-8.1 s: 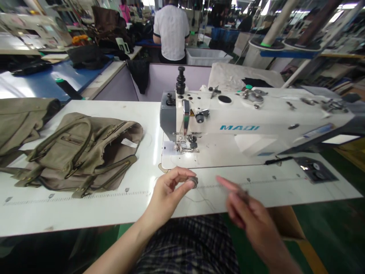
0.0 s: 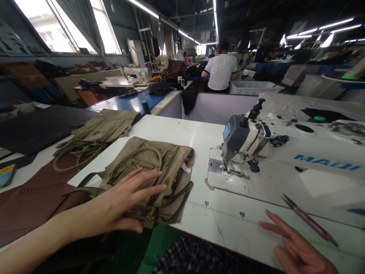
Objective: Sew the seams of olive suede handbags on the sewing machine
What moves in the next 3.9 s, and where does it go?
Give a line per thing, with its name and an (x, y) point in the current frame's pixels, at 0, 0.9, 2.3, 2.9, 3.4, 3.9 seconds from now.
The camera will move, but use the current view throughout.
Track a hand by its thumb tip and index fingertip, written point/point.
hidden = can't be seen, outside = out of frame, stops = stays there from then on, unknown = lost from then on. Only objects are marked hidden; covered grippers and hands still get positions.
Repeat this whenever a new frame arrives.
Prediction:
olive suede handbag: (151, 174) (151, 174) (151, 174) (151, 174) (149, 171) (161, 170)
left hand: (148, 227)/(169, 189) (221, 194)/(222, 182) (219, 211)/(214, 182) (220, 204)/(216, 178) (139, 183)/(146, 180) (181, 141)/(175, 136)
right hand: (267, 238)/(263, 211) (219, 216)/(204, 189) (212, 226)/(196, 203) (214, 226)/(201, 213) (181, 254)/(165, 242) (214, 217)/(203, 190)

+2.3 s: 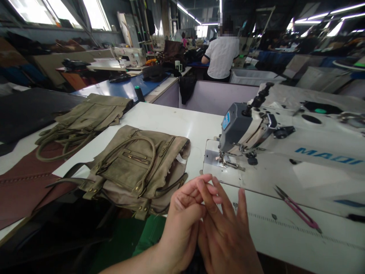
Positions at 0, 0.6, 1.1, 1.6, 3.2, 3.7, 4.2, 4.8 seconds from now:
olive suede handbag: (140, 166) (140, 166) (140, 164) (154, 163) (123, 202) (139, 177) (144, 179) (147, 181)
left hand: (214, 209)/(210, 178) (215, 202)/(212, 173) (130, 177)/(138, 173) (176, 132)/(169, 127) (154, 145)/(122, 142) (168, 130)/(161, 127) (179, 153)/(182, 153) (187, 155)/(184, 156)
right hand: (205, 222)/(190, 198) (207, 222)/(194, 209) (173, 247)/(157, 236) (207, 211)/(197, 184) (157, 135)/(158, 136) (159, 212)/(157, 200) (177, 219)/(161, 206) (181, 223)/(167, 216)

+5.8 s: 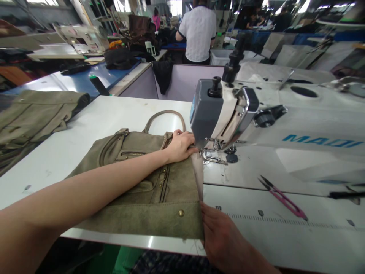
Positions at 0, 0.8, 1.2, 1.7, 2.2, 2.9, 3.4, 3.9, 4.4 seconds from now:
olive suede handbag: (145, 184) (147, 181) (148, 180) (142, 177) (129, 212) (130, 230) (129, 232) (137, 217) (141, 216)
left hand: (196, 148)/(195, 146) (194, 146)/(196, 144) (187, 145)/(192, 143) (170, 147)/(176, 150) (177, 262)/(181, 263) (170, 240)/(178, 245) (168, 221)/(198, 202) (163, 207)/(191, 194) (169, 204)/(195, 206)
right hand: (199, 226)/(177, 219) (193, 222)/(174, 216) (194, 220)/(175, 212) (194, 229)/(186, 225) outside/(173, 270) (198, 242)/(183, 237) (198, 244)/(178, 233) (205, 242)/(184, 234) outside/(185, 252)

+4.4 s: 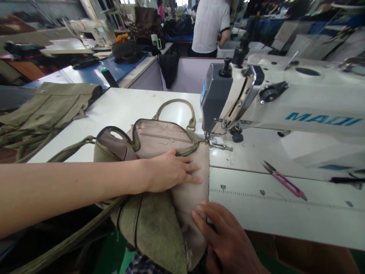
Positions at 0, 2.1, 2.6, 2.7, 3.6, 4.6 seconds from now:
olive suede handbag: (155, 186) (151, 174) (152, 174) (153, 173) (154, 158) (153, 167)
left hand: (178, 179)/(202, 183) (182, 169)/(194, 165) (172, 162)/(197, 155) (173, 162)/(197, 153) (195, 251)/(195, 217) (162, 217)/(199, 196)
right hand: (210, 235)/(192, 215) (209, 180)/(194, 176) (213, 178)/(198, 176) (213, 177)/(199, 175) (203, 210)/(192, 211) (210, 215)/(198, 216)

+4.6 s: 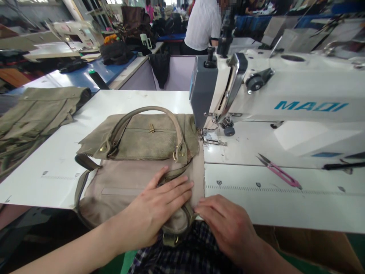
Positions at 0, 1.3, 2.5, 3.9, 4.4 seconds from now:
olive suede handbag: (144, 167) (155, 140) (159, 117) (163, 77) hidden
left hand: (158, 218)/(194, 194) (185, 170)/(197, 166) (171, 134)/(181, 115) (92, 106)/(100, 91) outside
right hand: (206, 212)/(194, 214) (209, 175)/(195, 166) (209, 162)/(198, 149) unknown

